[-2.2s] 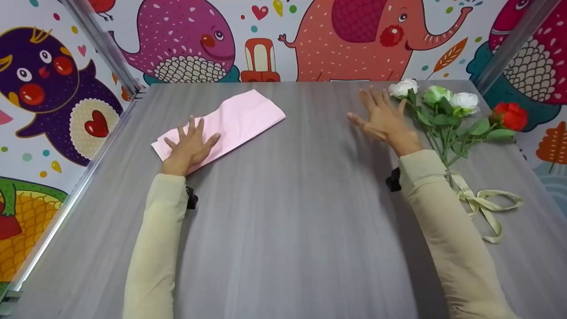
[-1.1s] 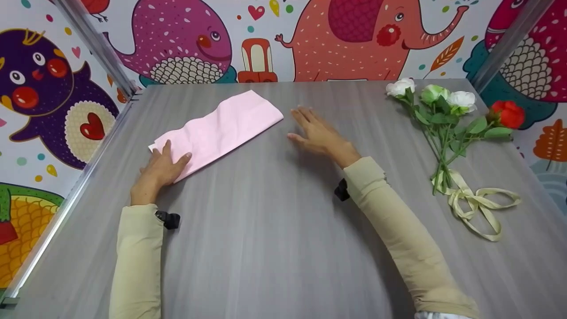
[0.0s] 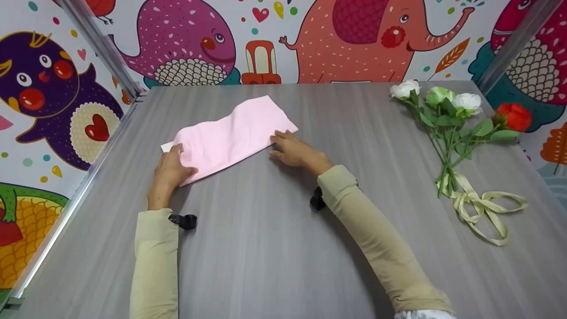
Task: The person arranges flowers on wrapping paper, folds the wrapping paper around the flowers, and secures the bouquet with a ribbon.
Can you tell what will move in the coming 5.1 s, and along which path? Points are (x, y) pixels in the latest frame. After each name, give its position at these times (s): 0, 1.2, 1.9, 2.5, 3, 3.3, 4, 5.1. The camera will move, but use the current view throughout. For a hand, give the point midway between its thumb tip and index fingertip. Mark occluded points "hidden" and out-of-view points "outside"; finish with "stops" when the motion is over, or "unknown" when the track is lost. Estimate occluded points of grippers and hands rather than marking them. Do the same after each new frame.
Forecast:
pink wrapping paper: (232, 139) (267, 132) (287, 156) (299, 157) (309, 172) stops
left hand: (188, 160) (258, 156) (275, 190) (255, 185) (274, 185) stops
right hand: (270, 149) (304, 94) (327, 159) (319, 167) (321, 182) (322, 181) (342, 164) (437, 147)

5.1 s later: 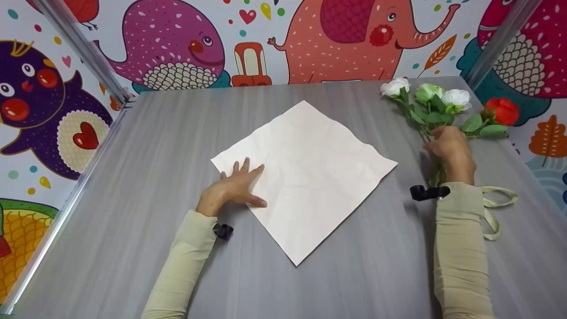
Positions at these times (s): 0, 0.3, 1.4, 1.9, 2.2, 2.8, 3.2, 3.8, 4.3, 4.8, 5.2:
white rose: (417, 124) (417, 125) (418, 97) (410, 89) (395, 91) (358, 85) (336, 91) (310, 101) (290, 113) (277, 121) (278, 127)
right hand: (427, 144) (430, 150) (420, 133) (403, 123) (388, 121) (353, 116) (331, 118) (307, 128) (290, 137) (279, 144) (279, 149)

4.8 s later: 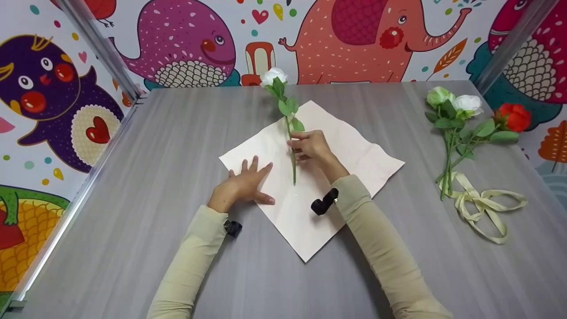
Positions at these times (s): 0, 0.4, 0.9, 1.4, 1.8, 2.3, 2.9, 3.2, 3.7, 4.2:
right hand: (287, 143) (287, 147) (288, 147) (288, 149) (293, 144) (335, 125) (400, 124) (428, 132) (452, 147) (446, 162)

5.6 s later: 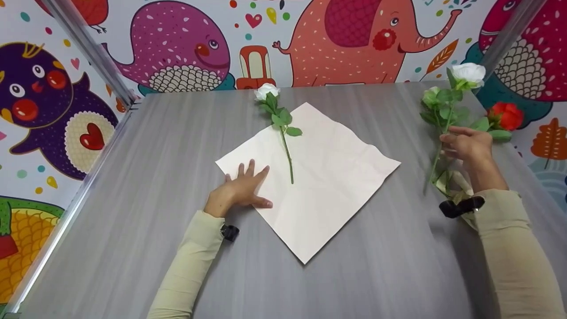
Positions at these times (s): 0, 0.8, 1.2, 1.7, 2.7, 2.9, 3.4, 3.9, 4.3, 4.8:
white rose: (448, 121) (395, 107) (365, 107) (336, 114) (299, 126) (296, 129) (292, 130) stops
right hand: (438, 136) (393, 125) (364, 124) (336, 130) (300, 139) (297, 141) (294, 141) (291, 143) (292, 143) (304, 134)

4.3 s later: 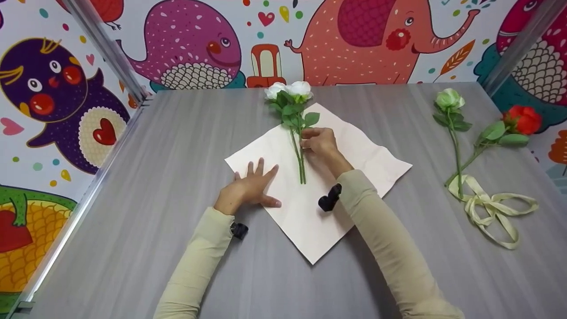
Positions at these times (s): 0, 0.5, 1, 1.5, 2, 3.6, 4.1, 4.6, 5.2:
pale green rose: (455, 135) (455, 135) (455, 135) (455, 135) (455, 135) (449, 130) (450, 125) (432, 110) (405, 106)
right hand: (301, 143) (314, 134) (354, 126) (401, 129) (437, 136) (457, 155) (448, 144) (425, 136) (398, 133)

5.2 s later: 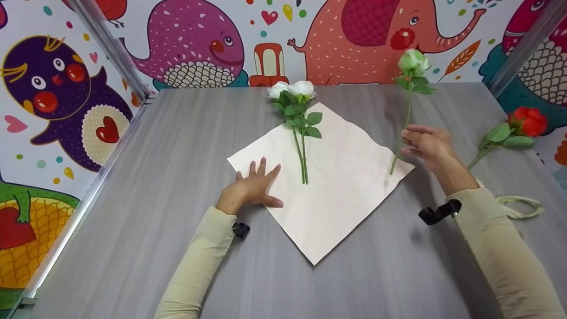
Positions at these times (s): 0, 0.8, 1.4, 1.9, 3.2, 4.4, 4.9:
pale green rose: (409, 107) (367, 112) (343, 113) (328, 116) (312, 127) stops
right hand: (402, 134) (362, 139) (337, 138) (324, 136) (314, 140) (378, 125) (427, 125)

